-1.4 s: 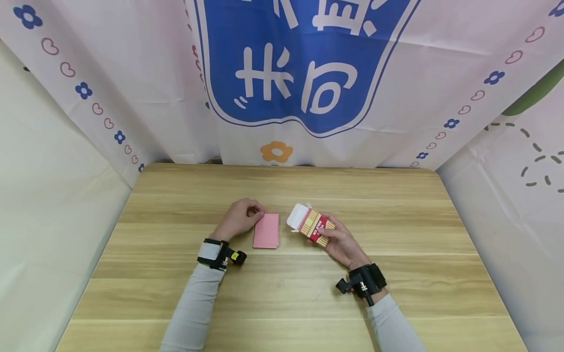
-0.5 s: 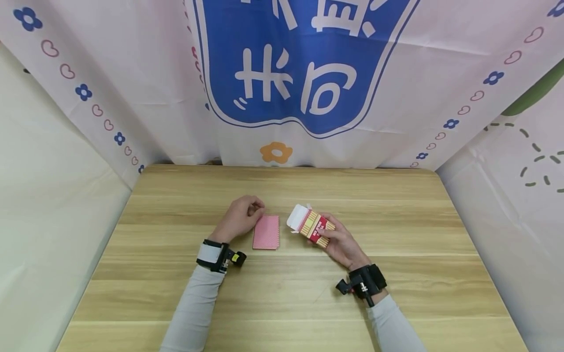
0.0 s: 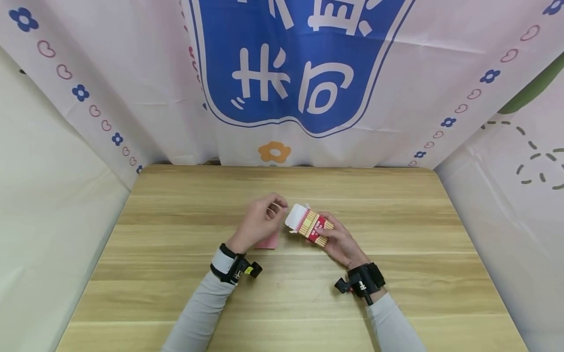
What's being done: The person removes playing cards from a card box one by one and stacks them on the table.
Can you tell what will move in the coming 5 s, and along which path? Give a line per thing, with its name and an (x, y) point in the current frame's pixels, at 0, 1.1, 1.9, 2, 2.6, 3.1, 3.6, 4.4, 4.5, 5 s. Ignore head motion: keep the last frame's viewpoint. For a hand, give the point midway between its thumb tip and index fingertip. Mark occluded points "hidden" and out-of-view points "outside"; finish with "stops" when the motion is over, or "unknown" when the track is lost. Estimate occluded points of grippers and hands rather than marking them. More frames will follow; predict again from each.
pink playing card: hidden (299, 220) (280, 206) (275, 208) (266, 223) (264, 230) (265, 232) (265, 232) (265, 232) hidden
left hand: (279, 210) (289, 222) (260, 199) (257, 197) (256, 208) (255, 213) (256, 216) (262, 206) (267, 206) (290, 221)

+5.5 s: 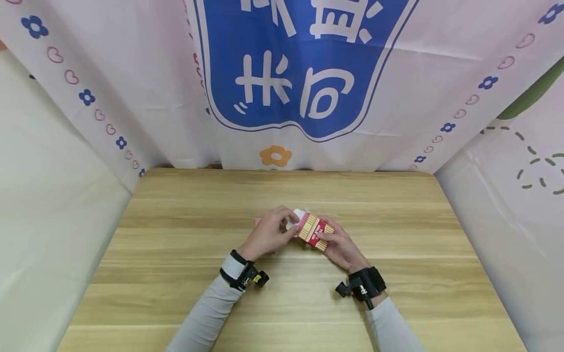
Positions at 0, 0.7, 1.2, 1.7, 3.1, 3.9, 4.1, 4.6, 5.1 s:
pink playing card: (300, 224) (288, 216) (266, 216) (262, 228) (260, 243) (260, 243) hidden hidden hidden
left hand: (291, 227) (267, 209) (253, 201) (252, 212) (254, 215) (283, 219) (288, 226) (290, 230) (283, 227)

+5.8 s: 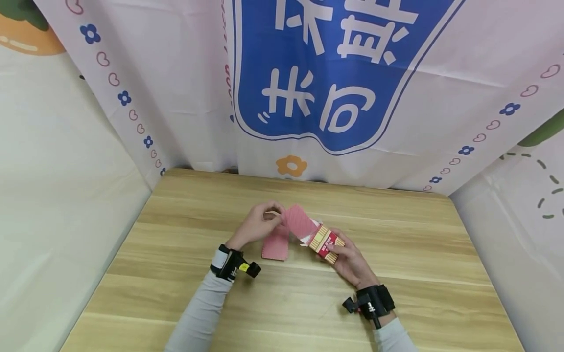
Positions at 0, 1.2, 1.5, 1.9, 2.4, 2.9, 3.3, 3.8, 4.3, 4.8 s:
pink playing card: (300, 222) (279, 240) (279, 241) (279, 245) (279, 245) (279, 245) hidden hidden hidden hidden
pink playing card: hidden hidden hidden hidden hidden hidden hidden (313, 233) (305, 227) (283, 224)
left hand: (277, 216) (268, 222) (268, 224) (267, 225) (275, 217) (299, 229) (304, 235) (302, 234) (286, 219) (269, 210)

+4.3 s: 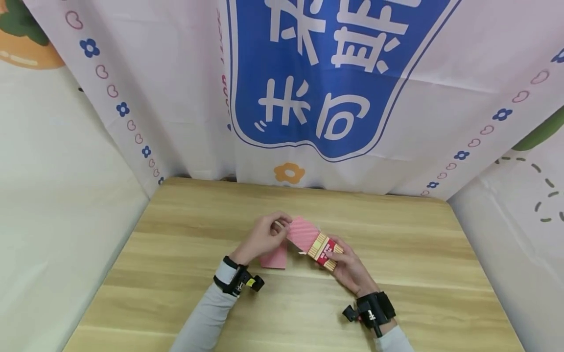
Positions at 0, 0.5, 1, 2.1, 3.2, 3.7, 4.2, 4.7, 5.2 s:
pink playing card: (303, 234) (281, 231) (277, 242) (276, 249) (278, 255) hidden hidden hidden hidden
pink playing card: hidden hidden hidden hidden hidden hidden (310, 239) (307, 234) (288, 227)
left hand: (284, 226) (267, 217) (266, 226) (268, 232) (286, 226) (303, 240) (300, 241) (291, 231) (270, 215)

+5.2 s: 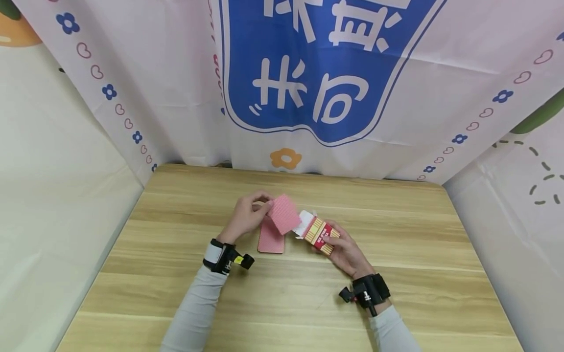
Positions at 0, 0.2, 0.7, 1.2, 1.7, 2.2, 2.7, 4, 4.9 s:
pink playing card: (285, 214) (276, 216) (272, 231) (273, 235) (272, 236) (272, 236) (278, 234) (278, 234) hidden
pink playing card: hidden hidden hidden hidden hidden hidden hidden (300, 217) (282, 228)
left hand: (267, 202) (261, 203) (265, 215) (265, 218) (265, 219) (265, 218) (278, 209) (277, 211) (266, 215)

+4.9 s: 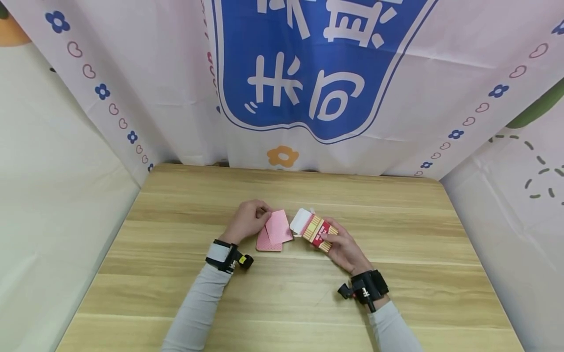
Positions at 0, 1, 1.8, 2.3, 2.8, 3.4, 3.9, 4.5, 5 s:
pink playing card: (279, 227) (273, 232) (275, 241) (275, 241) hidden hidden hidden hidden hidden
pink playing card: hidden hidden hidden hidden (306, 224) (300, 219) (280, 209) (271, 227) (271, 232)
left hand: (264, 214) (264, 215) (270, 208) (295, 221) (296, 226) (282, 214) (262, 196) (263, 212) (263, 216)

